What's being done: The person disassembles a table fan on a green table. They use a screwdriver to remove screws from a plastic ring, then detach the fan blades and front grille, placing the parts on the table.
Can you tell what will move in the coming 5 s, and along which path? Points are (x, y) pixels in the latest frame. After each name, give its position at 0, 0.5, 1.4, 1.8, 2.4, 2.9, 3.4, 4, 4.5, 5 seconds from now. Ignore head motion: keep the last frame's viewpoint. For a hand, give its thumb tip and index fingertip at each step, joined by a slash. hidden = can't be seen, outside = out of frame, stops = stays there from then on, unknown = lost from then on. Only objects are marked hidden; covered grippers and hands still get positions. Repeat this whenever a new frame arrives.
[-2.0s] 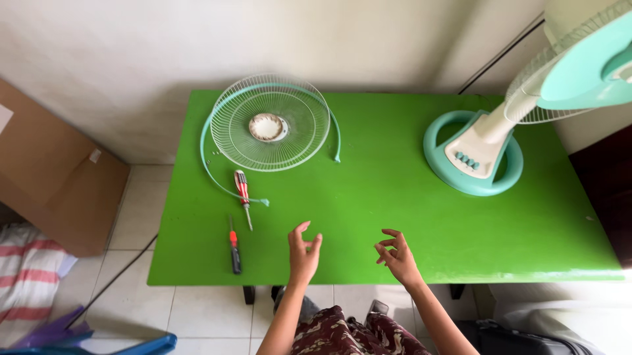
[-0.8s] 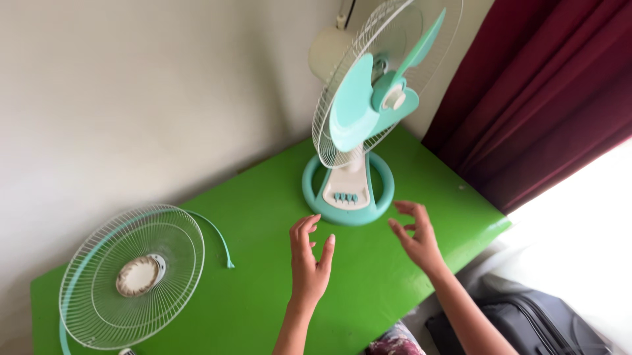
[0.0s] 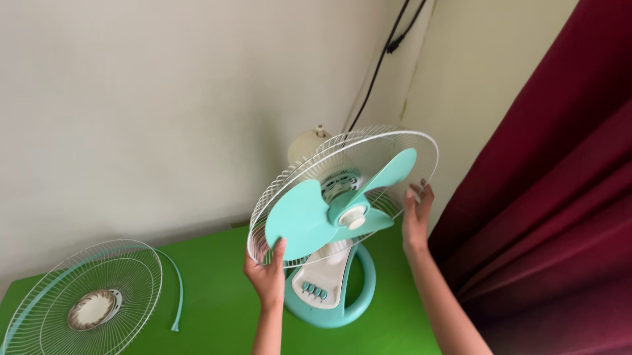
teal and white table fan: (334, 217) (309, 232) (239, 276) (230, 284) (235, 263) stops
teal three-blade fan propeller: (344, 210) (315, 231) (236, 282) (222, 294) (217, 297) (214, 288) (223, 287) (228, 293) (235, 284) (235, 280)
white blade locking cap: (354, 218) (324, 238) (251, 287) (247, 288) (260, 286) (268, 287) (269, 285) (270, 283) stops
left hand: (283, 240)/(266, 228) (243, 266)/(222, 260) (156, 347)/(130, 345) outside (226, 305)/(225, 274) (221, 302)/(233, 267) (234, 295)/(237, 261) (219, 296)/(224, 266) (227, 298)/(229, 263) (227, 294)/(228, 264)
right hand: (409, 192)/(426, 181) (377, 205)/(393, 191) (304, 234)/(319, 215) (298, 254)/(331, 226) (240, 311)/(255, 289) (250, 307)/(253, 294) (237, 304)/(258, 288) (246, 300)/(268, 282) (256, 294)/(255, 286) (255, 294)/(253, 288)

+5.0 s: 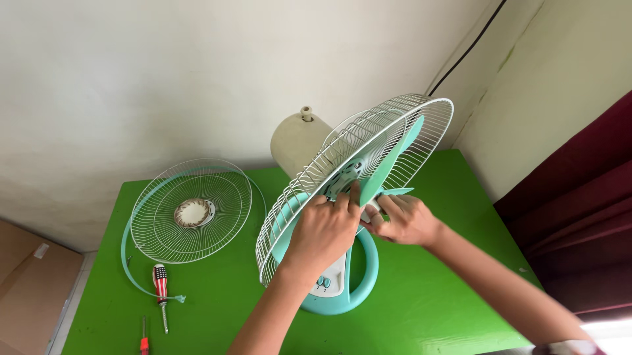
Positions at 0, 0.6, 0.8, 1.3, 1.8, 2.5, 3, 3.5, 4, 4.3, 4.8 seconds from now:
teal three-blade fan propeller: (359, 197) (360, 196) (361, 193) (366, 190) (367, 181) (363, 188) (357, 195) (341, 204) (334, 206) stops
white blade locking cap: (370, 210) (369, 205) (368, 203) (371, 206) (370, 210) (373, 210) (366, 208) (349, 217) (343, 220) (337, 219) (334, 225)
left hand: (346, 211)/(350, 183) (353, 207)/(351, 179) (353, 208)/(351, 177) (355, 204)/(357, 177) (349, 209)/(349, 181) (345, 212)/(348, 183) (340, 214)/(342, 188) (321, 216)/(317, 213) (312, 214)/(312, 210) (310, 212)/(310, 206) (332, 244)/(325, 242)
right hand: (364, 218)/(372, 209) (361, 207)/(374, 205) (367, 204)/(374, 206) (355, 208)/(368, 204) (360, 212)/(380, 203) (362, 215)/(381, 216) (357, 221)/(377, 208) (338, 231)/(363, 222) (339, 237)/(348, 226) (335, 236)/(350, 231) (365, 225)/(372, 226)

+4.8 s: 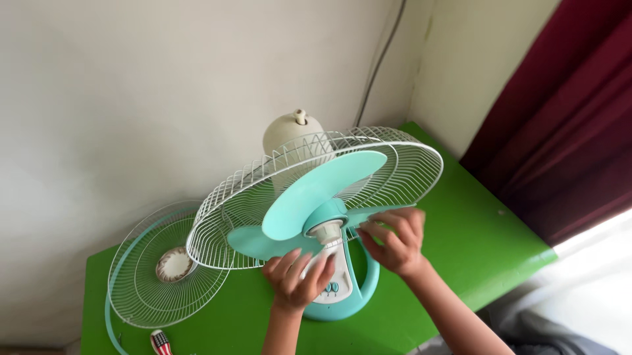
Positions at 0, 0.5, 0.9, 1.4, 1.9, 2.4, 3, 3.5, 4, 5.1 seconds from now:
white blade locking cap: (329, 234) (326, 232) (327, 238) (330, 238) (339, 241) (341, 238) (340, 231) (341, 235) (342, 236) (346, 224)
left hand: (333, 253)/(326, 254) (350, 240)/(356, 233) (333, 248)/(331, 233) (349, 242)/(352, 252) (332, 252)/(344, 260) (340, 254)/(343, 235) (340, 254)/(342, 230) (336, 259)/(338, 234) (329, 266)/(325, 244) (326, 253)/(331, 228)
right hand: (359, 224)/(366, 223) (371, 207)/(373, 206) (370, 215)/(374, 214) (371, 217)/(375, 216) (351, 241)/(347, 236) (345, 248)/(362, 233) (338, 249)/(358, 225) (336, 248)/(357, 225) (339, 247)/(350, 230) (338, 242)/(359, 229)

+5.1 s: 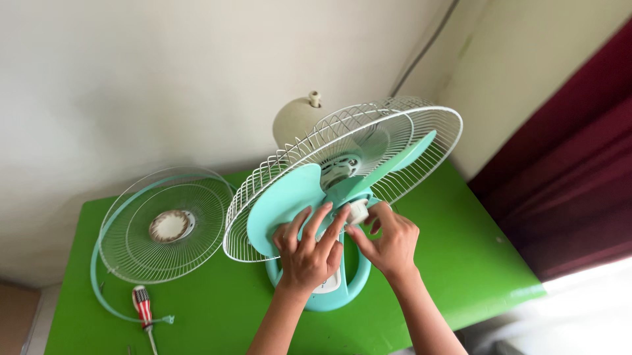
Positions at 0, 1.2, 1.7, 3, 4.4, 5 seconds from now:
teal three-blade fan propeller: (348, 197) (359, 203) (357, 206) (328, 199) (329, 201) (325, 185)
white blade locking cap: (357, 211) (337, 211) (340, 219) (332, 218) (338, 220) (344, 221)
left hand: (334, 232)/(345, 209) (321, 244)/(328, 214) (321, 244)/(330, 215) (318, 234)/(324, 216) (330, 234)/(316, 212) (344, 228)/(342, 204)
right hand: (345, 226)/(368, 218) (330, 227)/(362, 215) (354, 219)/(355, 217) (332, 229)/(349, 216) (330, 235)/(351, 214) (342, 230)/(363, 205)

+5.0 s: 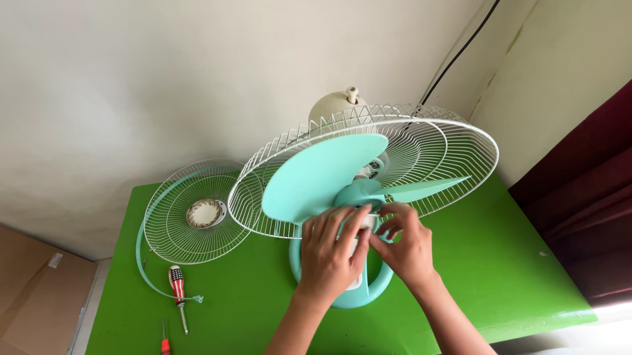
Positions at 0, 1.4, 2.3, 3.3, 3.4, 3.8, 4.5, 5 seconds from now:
white blade locking cap: (366, 223) outside (107, 317) (165, 272) (161, 272) (150, 280) stops
left hand: (365, 230)/(364, 206) outside (89, 322)/(95, 311) (155, 278)/(167, 266) (154, 276)/(165, 265) (131, 292)/(144, 283) outside outside
right hand: (365, 232)/(388, 209) outside (117, 322)/(130, 308) (167, 281)/(180, 274) (160, 282)/(178, 274) (140, 300)/(162, 292) outside outside

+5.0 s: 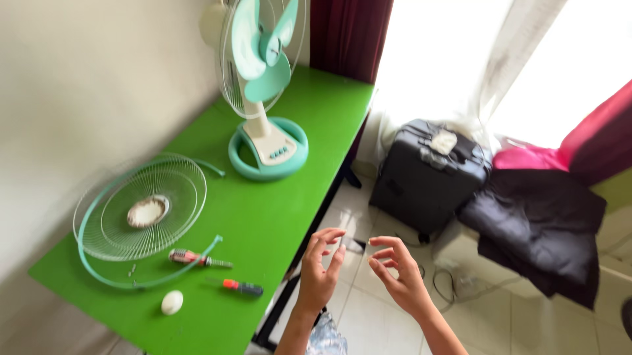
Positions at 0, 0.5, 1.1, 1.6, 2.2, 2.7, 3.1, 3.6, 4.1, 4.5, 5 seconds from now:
teal three-blade fan propeller: (267, 47) (267, 47) (267, 47) (269, 59) (273, 43) (271, 44) (274, 45) (276, 48) (277, 47) (288, 58) (306, 107)
left hand: (342, 248)/(343, 232) (320, 149)/(317, 138) (290, 96)/(265, 87) (283, 75)/(259, 75) (283, 67)/(260, 58) (282, 60)/(259, 53) (279, 60)/(263, 51) (280, 61)/(266, 49) (279, 65)/(265, 56) (291, 72)/(275, 64) (308, 118)/(295, 109)
right hand: (370, 261)/(372, 243) (347, 155)/(346, 145) (301, 72)/(298, 65) (279, 73)/(275, 61) (286, 61)/(278, 39) (286, 67)/(273, 46) (283, 67)/(278, 52) (282, 70)/(276, 57) (285, 67)/(280, 53) (298, 79)/(289, 63) (314, 127)/(305, 115)

